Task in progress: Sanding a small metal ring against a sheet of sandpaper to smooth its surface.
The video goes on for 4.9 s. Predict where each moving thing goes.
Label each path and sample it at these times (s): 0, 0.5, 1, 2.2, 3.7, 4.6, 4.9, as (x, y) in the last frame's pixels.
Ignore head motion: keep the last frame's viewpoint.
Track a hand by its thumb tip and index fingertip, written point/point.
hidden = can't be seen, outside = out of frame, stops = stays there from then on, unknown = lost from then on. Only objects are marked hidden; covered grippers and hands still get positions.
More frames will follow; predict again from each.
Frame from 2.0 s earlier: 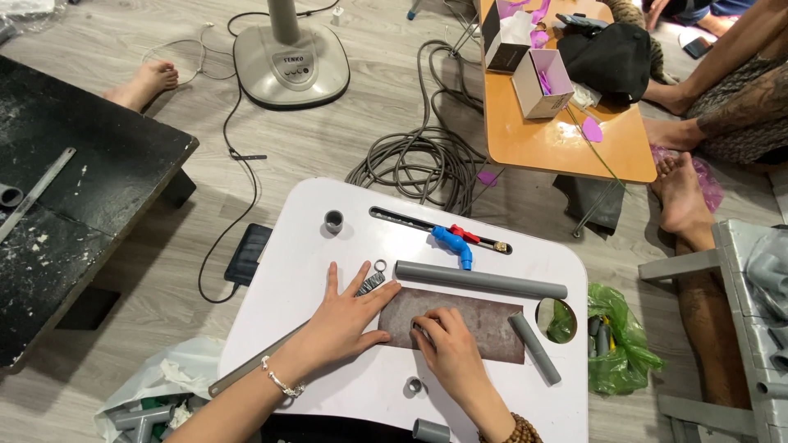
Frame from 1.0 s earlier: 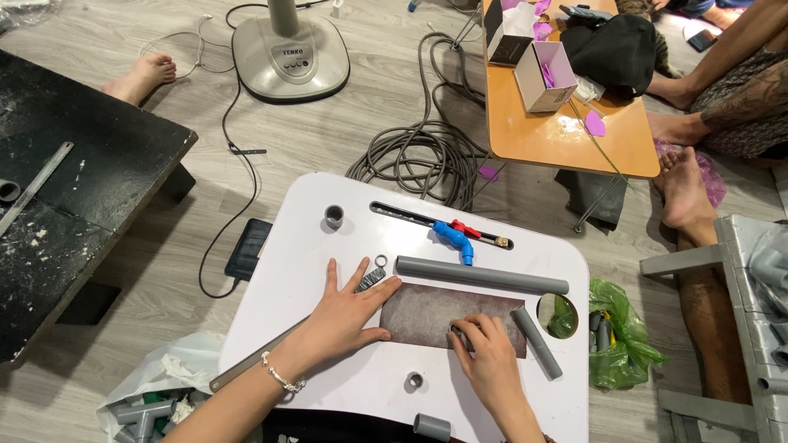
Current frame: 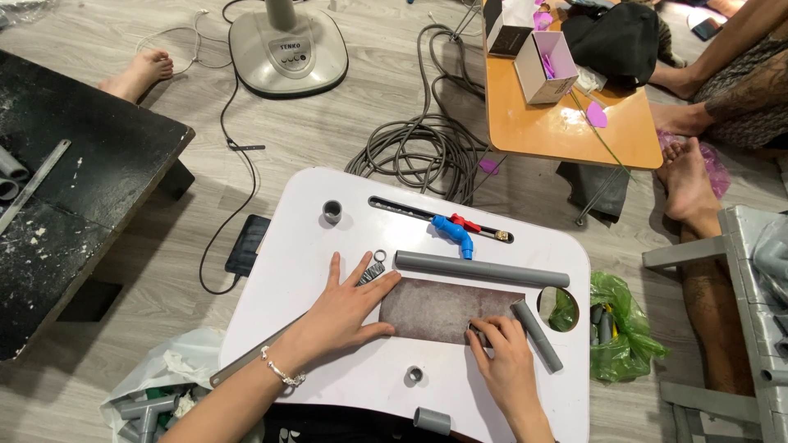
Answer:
small gray ring: (475, 329) (461, 321) (458, 318) (458, 318) (465, 331) (470, 306) (471, 302)
left hand: (396, 332)/(397, 276) (423, 329)/(435, 279) (435, 343)/(448, 290) (436, 333)/(448, 285) (431, 335)/(447, 281) (431, 341)/(445, 292) (431, 342)/(441, 295)
right hand: (469, 337)/(473, 325) (453, 325)/(456, 313) (451, 325)/(454, 311) (450, 323)/(454, 310) (457, 336)/(458, 323) (470, 308)/(471, 303) (468, 305)/(471, 298)

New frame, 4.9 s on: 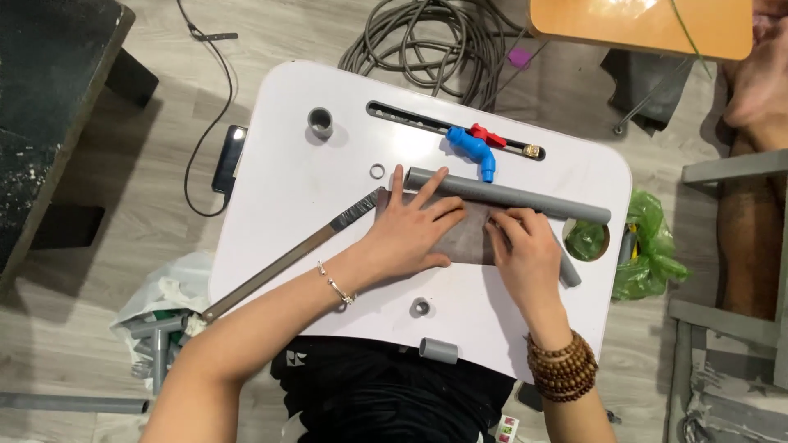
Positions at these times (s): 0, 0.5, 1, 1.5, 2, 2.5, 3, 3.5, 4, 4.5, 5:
small gray ring: (492, 221) (484, 238) (502, 228) (485, 240) (493, 231) (476, 247) (495, 237) (489, 239) (484, 241) (479, 242) (489, 238)
right hand: (489, 225)/(493, 217) (481, 247)/(484, 235) (496, 231)/(498, 223) (479, 244)/(483, 234) (490, 234)/(493, 225) (471, 256)/(475, 242) (490, 247)/(494, 234) (470, 244)/(470, 235) (487, 255)/(489, 245) (475, 248)/(476, 238) (487, 239)/(490, 233)

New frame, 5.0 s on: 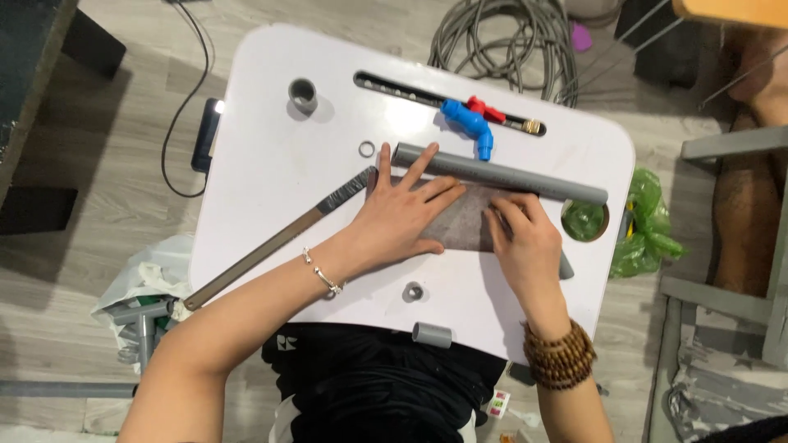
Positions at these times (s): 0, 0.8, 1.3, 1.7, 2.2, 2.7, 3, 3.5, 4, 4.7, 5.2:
small gray ring: (491, 209) (473, 228) (464, 235) (456, 240) (497, 242) (517, 246) (514, 247) (497, 234) (486, 233) (441, 243) (461, 229)
right hand: (489, 210)/(493, 203) (472, 229)/(474, 221) (476, 226)/(475, 220) (459, 246)/(456, 238) (495, 246)/(498, 237) (527, 246)/(515, 218) (527, 248)/(512, 222) (486, 233)/(500, 205) (484, 229)/(480, 223) (444, 251)/(443, 243) (457, 236)/(464, 222)

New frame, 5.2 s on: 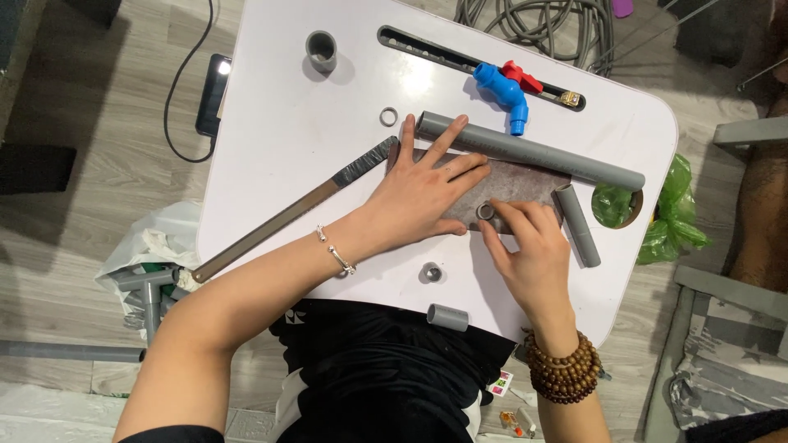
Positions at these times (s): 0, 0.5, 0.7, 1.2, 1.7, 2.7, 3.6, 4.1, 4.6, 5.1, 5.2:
small gray ring: (486, 212) (485, 213) (506, 191) (480, 214) (505, 202) (519, 192) (504, 206) (490, 188) (497, 191) (471, 204) (491, 190)
left hand: (461, 231)/(481, 167) (465, 230)/(491, 160) (462, 233)/(489, 163) (461, 234)/(487, 164) (458, 229)/(487, 158) (455, 223)/(481, 149) (457, 222)/(481, 152) (456, 226)/(483, 156) stops
right hand: (482, 219)/(491, 204) (482, 220)/(486, 202) (503, 201)/(511, 186) (478, 224)/(481, 208) (502, 210)/(510, 194) (509, 201)/(516, 184) (496, 209)/(500, 197) (485, 195)/(490, 182) (492, 196)/(499, 185) (466, 211)/(472, 198) (485, 198)/(491, 185)

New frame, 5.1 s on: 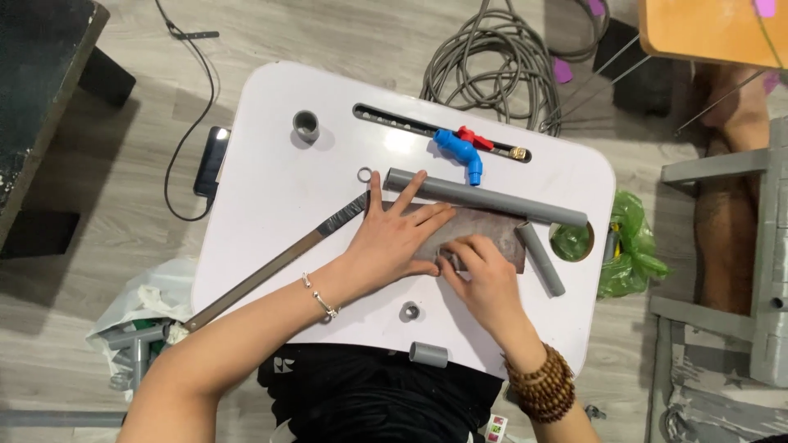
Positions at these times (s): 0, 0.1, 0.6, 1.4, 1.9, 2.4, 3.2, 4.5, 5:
small gray ring: (446, 253) (461, 240) (447, 240) (474, 235) (459, 238) (481, 231) (465, 234) (471, 227) (452, 247)
left hand: (433, 274)/(447, 211) (433, 276)/(447, 214) (433, 273)/(450, 210) (435, 275)/(450, 212) (437, 275)/(450, 212) (437, 277)/(454, 212) (439, 277)/(453, 213) (436, 278)/(456, 195) (441, 275)/(453, 190)
right hand: (442, 260)/(446, 248) (457, 247)/(461, 236) (441, 252)/(444, 239) (470, 242)/(474, 230) (455, 245)/(458, 233) (475, 236)/(479, 226) (462, 241)/(464, 232) (466, 233)/(471, 224) (449, 254)/(452, 239)

